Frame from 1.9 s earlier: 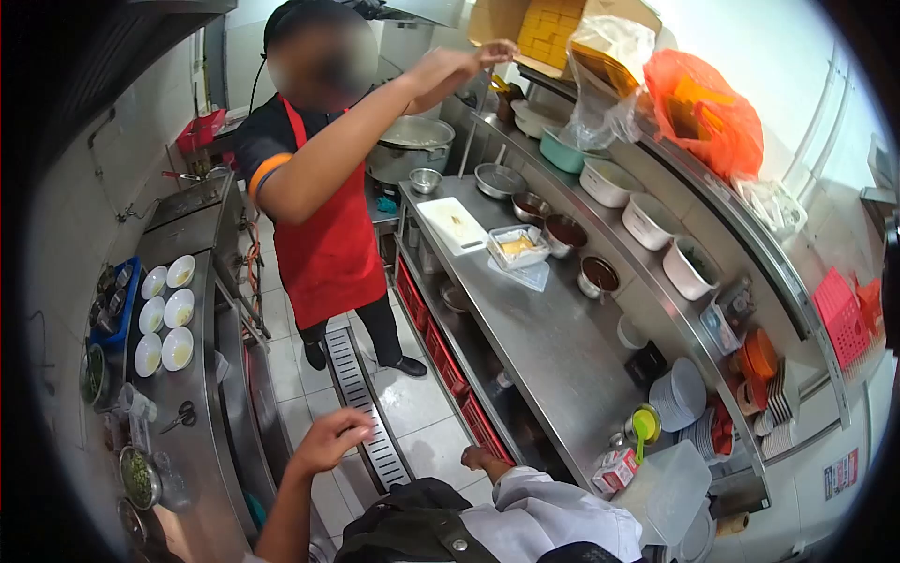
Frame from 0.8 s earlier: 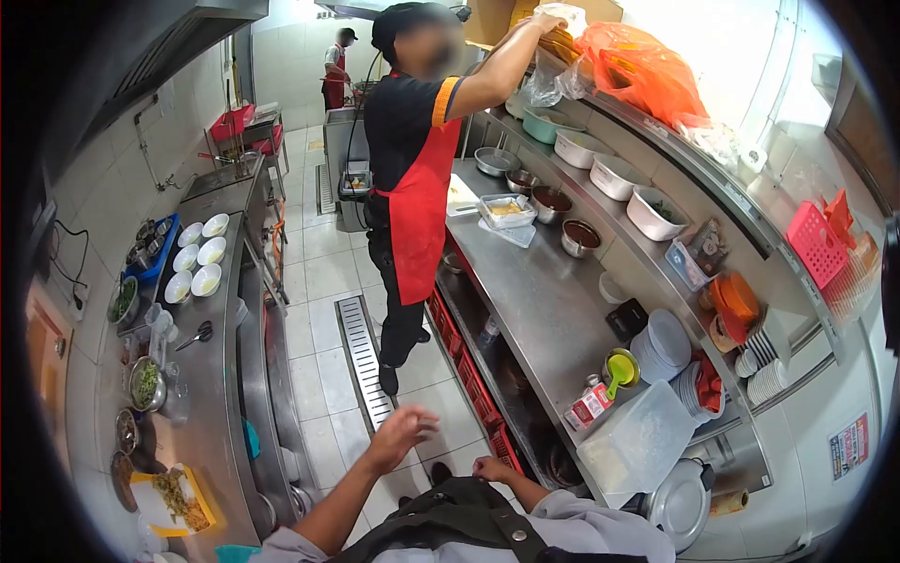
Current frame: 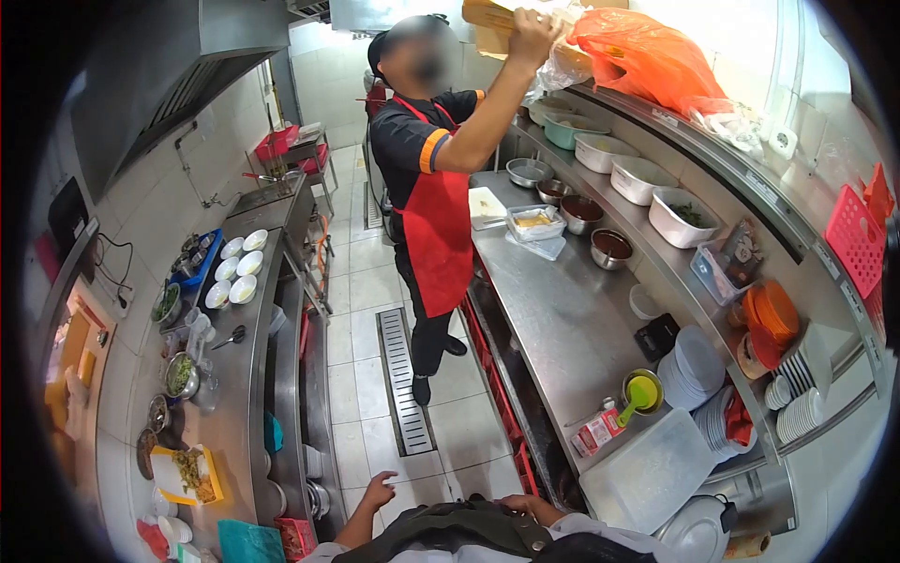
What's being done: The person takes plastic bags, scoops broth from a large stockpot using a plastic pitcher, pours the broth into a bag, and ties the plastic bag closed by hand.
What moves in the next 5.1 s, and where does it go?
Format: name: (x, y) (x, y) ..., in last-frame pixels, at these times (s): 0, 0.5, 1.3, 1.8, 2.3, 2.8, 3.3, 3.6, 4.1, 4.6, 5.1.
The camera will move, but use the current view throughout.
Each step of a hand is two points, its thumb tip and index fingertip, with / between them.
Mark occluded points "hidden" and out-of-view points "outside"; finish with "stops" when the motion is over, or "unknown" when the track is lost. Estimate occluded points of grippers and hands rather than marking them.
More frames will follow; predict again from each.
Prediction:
yellow takeout box filled with food: (187, 474) (187, 474) (187, 474) (187, 474) (187, 474) (187, 474) (195, 478) (196, 484) (190, 516) stops
teal towel: (250, 542) (250, 542) (250, 542) (250, 542) (250, 542) (250, 542) (250, 542) (250, 542) (250, 542) (245, 562) outside
left hand: (394, 494)/(396, 475) (381, 536)/(383, 531) (387, 513)/(386, 508) (341, 534)/(336, 524) (337, 540)/(333, 530) (239, 538)/(228, 534) (242, 540)/(237, 540) (242, 540)/(235, 540) (219, 549)/(211, 553) outside outside
right hand: (492, 504)/(496, 508) (489, 501)/(480, 498) (461, 456)/(459, 456) (433, 457)/(438, 453) (247, 416)/(248, 416) (287, 494)/(286, 494) (196, 450)/(188, 439) (196, 455)/(195, 455) (215, 493)/(214, 490) outside outside

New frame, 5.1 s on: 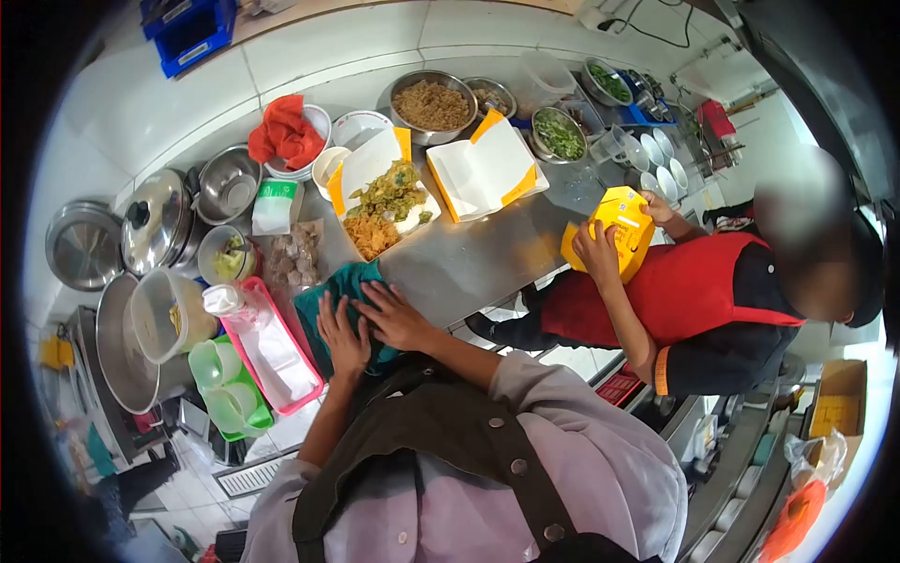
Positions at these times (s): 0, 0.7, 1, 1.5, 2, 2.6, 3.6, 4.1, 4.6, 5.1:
left hand: (364, 320)/(344, 297) (373, 326)/(355, 305) (374, 325)/(357, 305) (376, 330)/(358, 310) (328, 374)/(320, 365) (221, 333)/(198, 308) (245, 344)/(229, 325) (242, 346)/(231, 328) (234, 342)/(219, 323) (202, 328)/(191, 319)
right hand: (374, 333)/(357, 304) (469, 263)/(479, 246) (461, 297)/(464, 278) (461, 315)/(460, 315) (345, 349)/(349, 343) (266, 353)/(247, 343) (238, 310)/(234, 313) (238, 316)/(242, 313) (231, 307)/(224, 303) (223, 311)/(218, 308)

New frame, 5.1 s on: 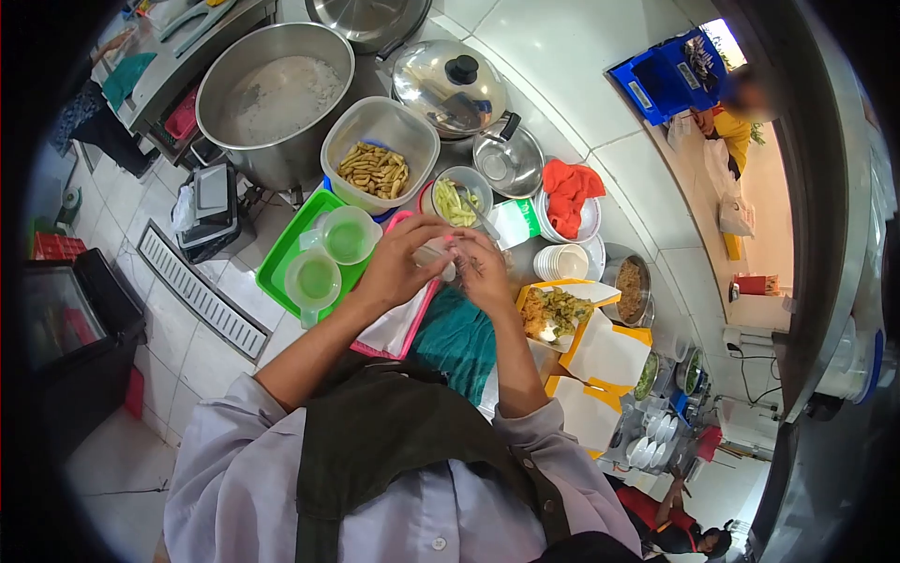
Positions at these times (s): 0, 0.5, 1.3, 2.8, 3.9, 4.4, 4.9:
small clear plastic bag: (453, 251) (451, 247) (468, 272) (465, 358) (476, 341) (463, 351) (478, 363)
left hand: (445, 251)/(450, 234) (440, 235)/(438, 232) (441, 241)/(439, 240) (461, 366)/(461, 354) (475, 361)/(474, 350) (455, 348)/(459, 340) (493, 360)/(485, 359)
right hand: (453, 253)/(449, 244) (455, 263)/(457, 258) (511, 294)/(508, 288) (471, 353)/(472, 362) (477, 350)/(478, 353) (464, 360)/(474, 362) (462, 388)/(469, 367)

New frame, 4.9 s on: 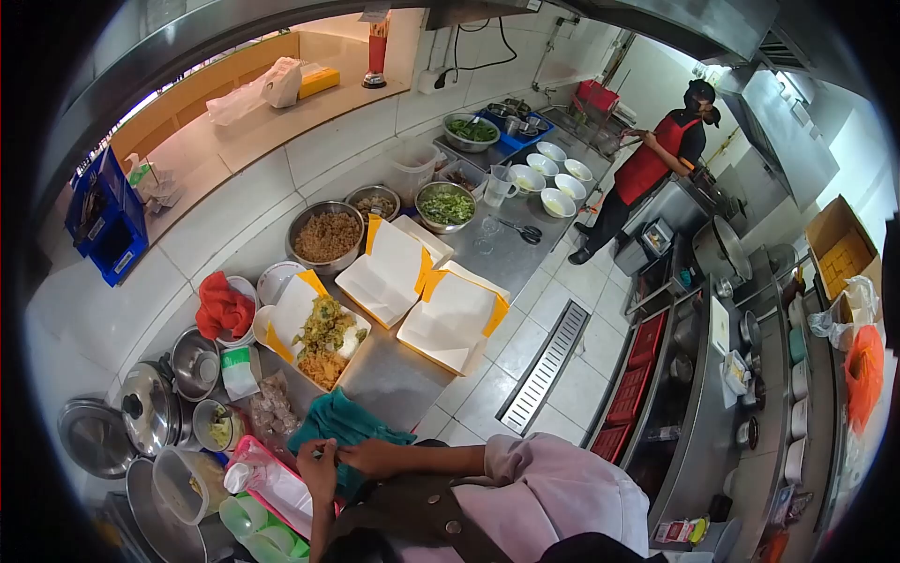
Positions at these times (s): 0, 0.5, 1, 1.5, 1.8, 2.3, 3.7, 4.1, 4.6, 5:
small clear plastic bag: (332, 453) (342, 450) (344, 453) (345, 447) (342, 446) (344, 446) outside outside outside (348, 562)
left hand: (328, 441)/(327, 448) (344, 444)/(341, 448) (343, 445)/(340, 449) (339, 446)/(345, 443) (346, 456)/(344, 448) (347, 459)/(339, 455) outside outside outside (347, 560)/(344, 562)
right hand: (359, 468)/(339, 458) (356, 467)/(351, 460) (357, 469)/(360, 464) (352, 455)/(354, 452) (355, 461)/(353, 456) (362, 461)/(359, 456) outside (372, 538)/(373, 532) (388, 544)/(386, 540) (414, 519)/(416, 512)

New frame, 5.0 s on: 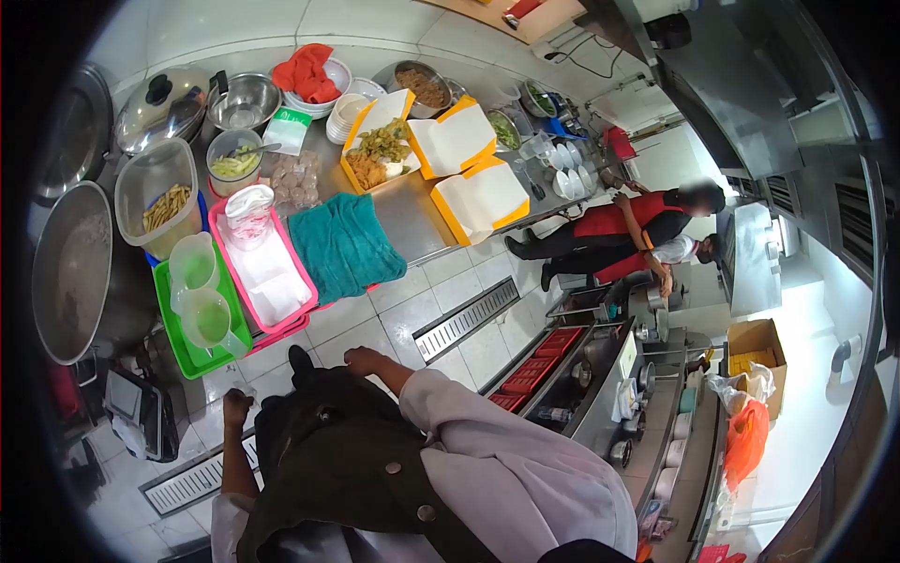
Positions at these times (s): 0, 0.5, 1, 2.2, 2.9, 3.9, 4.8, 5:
small clear plastic bag: (249, 404) (245, 418) (242, 430) hidden hidden hidden hidden hidden
metal spoon: hidden hidden hidden hidden hidden (196, 303) (173, 321) (149, 330)
left hand: (250, 399)/(245, 402) (247, 419)/(243, 418) (241, 437)/(236, 435) (152, 408)/(149, 408) (135, 421)/(135, 422) (135, 408)/(133, 407) (130, 410)/(129, 410) (131, 419)/(130, 419)
right hand: (347, 370)/(349, 365) (334, 396)/(338, 395) (285, 386)/(290, 387) (237, 350)/(239, 358) (183, 358)/(176, 338) (191, 335)/(201, 322) (167, 352)/(173, 347) (149, 344)/(150, 339)

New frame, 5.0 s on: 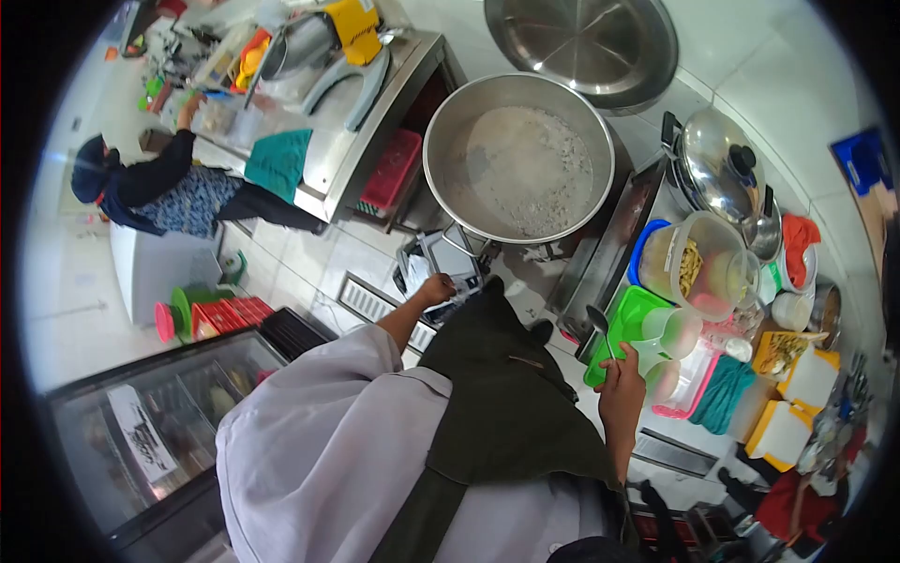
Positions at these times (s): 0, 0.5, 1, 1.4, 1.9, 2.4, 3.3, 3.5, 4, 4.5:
small clear plastic bag: hidden (426, 321) (417, 338) (421, 301) (425, 289) (430, 290) (439, 291) (421, 301) (407, 357) (402, 343)
metal spoon: (602, 329) (553, 218) (512, 131) (567, 172) (590, 246) (617, 346) hidden hidden hidden hidden
translucent plastic pitcher: (657, 377) (657, 377) (657, 377) (657, 377) (657, 377) (657, 377) (555, 209) (528, 176) (527, 175) (493, 134)
left hand: (454, 293)/(450, 289) (423, 322)/(420, 322) (413, 340)/(410, 341) (417, 305)/(415, 306) (430, 292)/(428, 288) (444, 282)/(440, 281) (437, 292)/(435, 291) (418, 301)/(417, 300) (405, 357)/(403, 358) (400, 342)/(396, 343)
right hand: (614, 363)/(614, 356) (552, 204)/(556, 204) (512, 130)/(514, 132) (578, 179)/(581, 175) (588, 283)/(596, 278) (613, 414)/(616, 415) (567, 238)/(564, 246) (543, 174)/(549, 178) (524, 169)/(526, 170) (498, 125)/(498, 126)

